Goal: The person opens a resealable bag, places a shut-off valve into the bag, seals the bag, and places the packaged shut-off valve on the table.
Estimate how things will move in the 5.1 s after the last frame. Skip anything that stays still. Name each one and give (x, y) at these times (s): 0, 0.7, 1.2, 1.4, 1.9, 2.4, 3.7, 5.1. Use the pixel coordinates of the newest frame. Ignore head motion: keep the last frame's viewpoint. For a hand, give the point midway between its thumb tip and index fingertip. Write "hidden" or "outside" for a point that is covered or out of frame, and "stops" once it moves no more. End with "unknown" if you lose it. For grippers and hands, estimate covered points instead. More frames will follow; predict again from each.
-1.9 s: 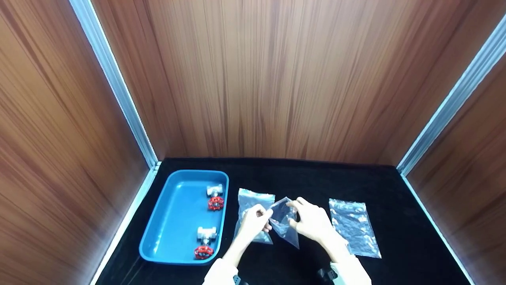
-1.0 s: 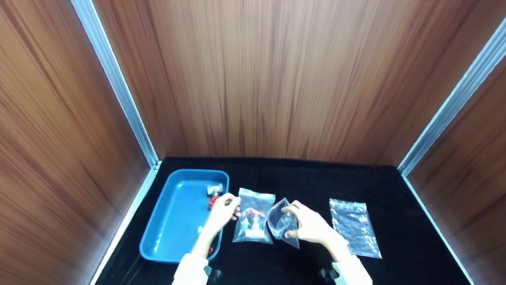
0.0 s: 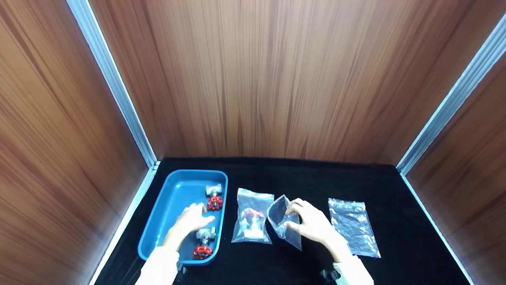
shut-off valve with red handwheel: (204, 243) (204, 243) (204, 243) (204, 243) (203, 242) (202, 239) (211, 226) (253, 225)
left hand: (214, 212) (212, 222) (213, 225) (214, 226) (213, 224) (215, 226) (226, 213) (269, 207)

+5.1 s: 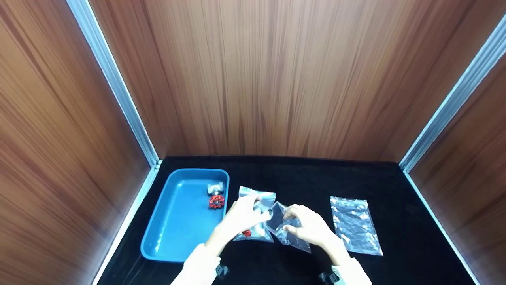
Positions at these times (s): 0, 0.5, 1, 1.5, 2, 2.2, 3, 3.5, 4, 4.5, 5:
clear resealable plastic bag: (287, 228) (289, 231) (291, 235) (292, 241) (296, 244) (296, 244) (295, 244) (295, 242) (296, 240) (295, 236) (293, 235)
shut-off valve with red handwheel: (254, 223) (263, 225) (264, 230) (264, 234) (266, 242) (267, 244) (271, 245) (273, 245) (277, 245) (279, 243) (280, 240)
left hand: (270, 205) (280, 211) (281, 221) (278, 224) (283, 237) (282, 239) (281, 237) (281, 232) (284, 230) (283, 227) (280, 224)
right hand: (288, 222) (287, 223) (288, 228) (288, 240) (287, 245) (287, 247) (285, 249) (284, 254) (284, 254) (278, 246) (282, 245)

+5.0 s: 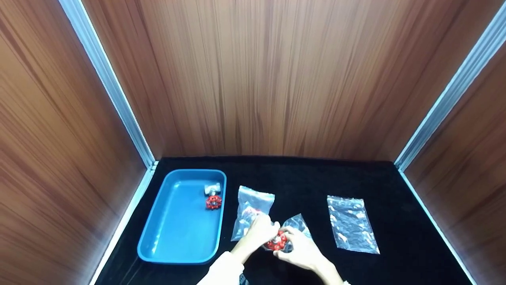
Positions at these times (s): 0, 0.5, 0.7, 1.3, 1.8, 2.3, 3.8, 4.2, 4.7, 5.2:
clear resealable plastic bag: (291, 234) (288, 231) (287, 229) (283, 227) stops
shut-off valve with red handwheel: (278, 240) (280, 235) (281, 233) (283, 230) (283, 228) stops
left hand: (278, 224) (270, 223) (271, 225) (274, 218) (274, 216) (272, 217) (273, 213) (274, 212) (272, 212) (274, 217)
right hand: (280, 245) (285, 239) (287, 237) (289, 233) (292, 229) (292, 227) (298, 225) stops

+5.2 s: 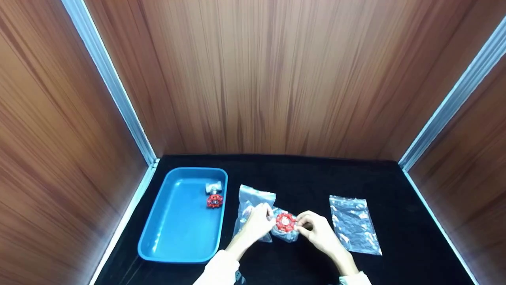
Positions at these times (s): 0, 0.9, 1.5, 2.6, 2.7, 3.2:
clear resealable plastic bag: (285, 226) (285, 225) (285, 225) (284, 215) (284, 214) (285, 210)
shut-off valve with red handwheel: (286, 225) (286, 224) (286, 222) (285, 214) (285, 214) (285, 210)
left hand: (275, 216) (280, 209) (280, 206) (274, 200) (274, 199) (275, 194)
right hand: (299, 226) (297, 226) (299, 223) (304, 211) (305, 210) (307, 202)

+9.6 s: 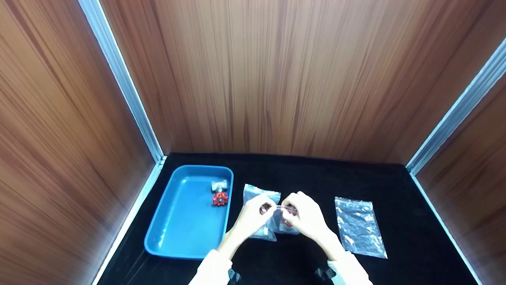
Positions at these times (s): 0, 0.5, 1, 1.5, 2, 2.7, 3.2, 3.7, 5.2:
right hand: (287, 208) (291, 208) (292, 209) (295, 208) (295, 208) (299, 208) (298, 207) (297, 207) (302, 207)

